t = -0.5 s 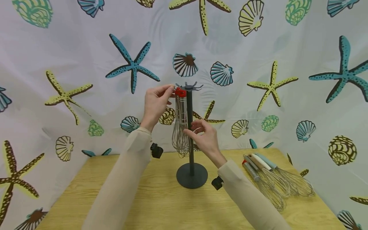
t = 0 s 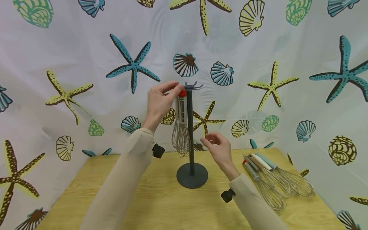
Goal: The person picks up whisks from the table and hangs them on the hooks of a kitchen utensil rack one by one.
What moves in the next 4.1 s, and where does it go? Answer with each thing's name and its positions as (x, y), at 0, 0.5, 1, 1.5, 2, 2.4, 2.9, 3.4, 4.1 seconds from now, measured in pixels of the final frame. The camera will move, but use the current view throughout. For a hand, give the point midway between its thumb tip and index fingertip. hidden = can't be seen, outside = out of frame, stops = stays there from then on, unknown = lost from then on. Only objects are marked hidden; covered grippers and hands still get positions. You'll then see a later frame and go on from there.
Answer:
steel whisk with red cap: (261, 184) (261, 184) (261, 184) (261, 184) (258, 182) (255, 183) (253, 184) (249, 176) (235, 161)
right hand: (191, 135) (208, 141) (225, 148) (232, 159) (234, 165) (233, 166) (232, 172) (230, 161) (219, 148)

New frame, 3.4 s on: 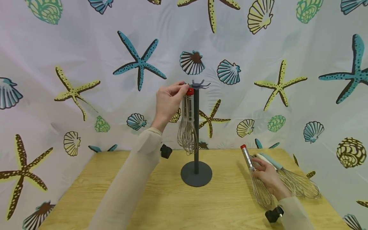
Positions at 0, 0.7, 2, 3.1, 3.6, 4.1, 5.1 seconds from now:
steel whisk with red cap: (255, 176) (241, 160) (230, 148) (219, 142) (213, 135) (209, 130) (202, 124)
right hand: (235, 160) (224, 147) (216, 134) (206, 131) (201, 124) (196, 120) (189, 114)

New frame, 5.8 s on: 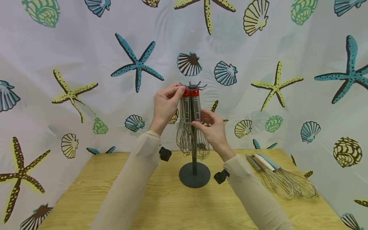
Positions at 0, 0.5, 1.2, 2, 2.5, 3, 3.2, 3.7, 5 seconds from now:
small all-steel whisk: (262, 172) (262, 172) (262, 172) (262, 172) (262, 172) (262, 172) (262, 172) (262, 172) (255, 168)
right hand: (185, 116) (186, 119) (193, 133) (208, 141) (228, 145) (241, 147) (243, 149) (244, 160) (237, 157)

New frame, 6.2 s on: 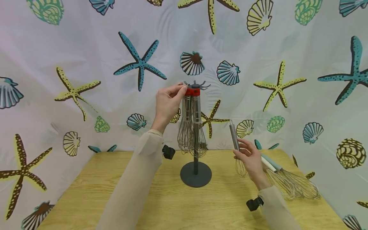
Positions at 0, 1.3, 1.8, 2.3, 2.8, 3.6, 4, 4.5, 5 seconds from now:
small all-steel whisk: (237, 149) (224, 137) (220, 132) (218, 126) (216, 120) (211, 119) (210, 119) (206, 119) (203, 120)
right hand: (221, 142) (210, 132) (206, 127) (204, 122) (203, 117) (198, 116) (197, 116) (193, 116) (191, 116)

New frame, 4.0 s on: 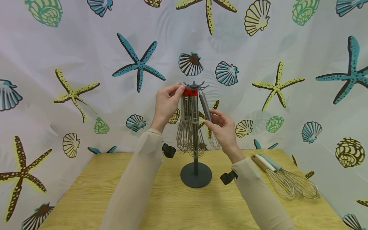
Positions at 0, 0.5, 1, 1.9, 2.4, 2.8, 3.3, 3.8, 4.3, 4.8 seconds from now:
small all-steel whisk: (209, 119) (205, 120) (202, 120) stops
right hand: (195, 116) (192, 116) (190, 117) (189, 122) (191, 124) (196, 127) (209, 139) (220, 146) (232, 149) (239, 149)

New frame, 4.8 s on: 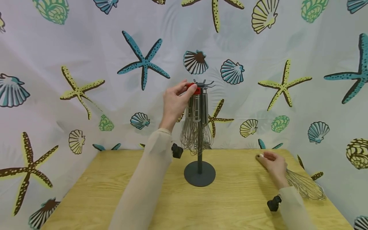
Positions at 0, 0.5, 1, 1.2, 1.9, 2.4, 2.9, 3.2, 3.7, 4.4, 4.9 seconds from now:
wooden-handled whisk: (260, 158) (260, 158) (260, 158) (260, 158) (274, 174) (271, 175) (269, 172) (263, 171) (259, 165) (254, 152) (250, 148)
right hand: (244, 149) (248, 153) (250, 156) (250, 157) (250, 162) (250, 167) (249, 163) (246, 160) (241, 154) (240, 142) (236, 137)

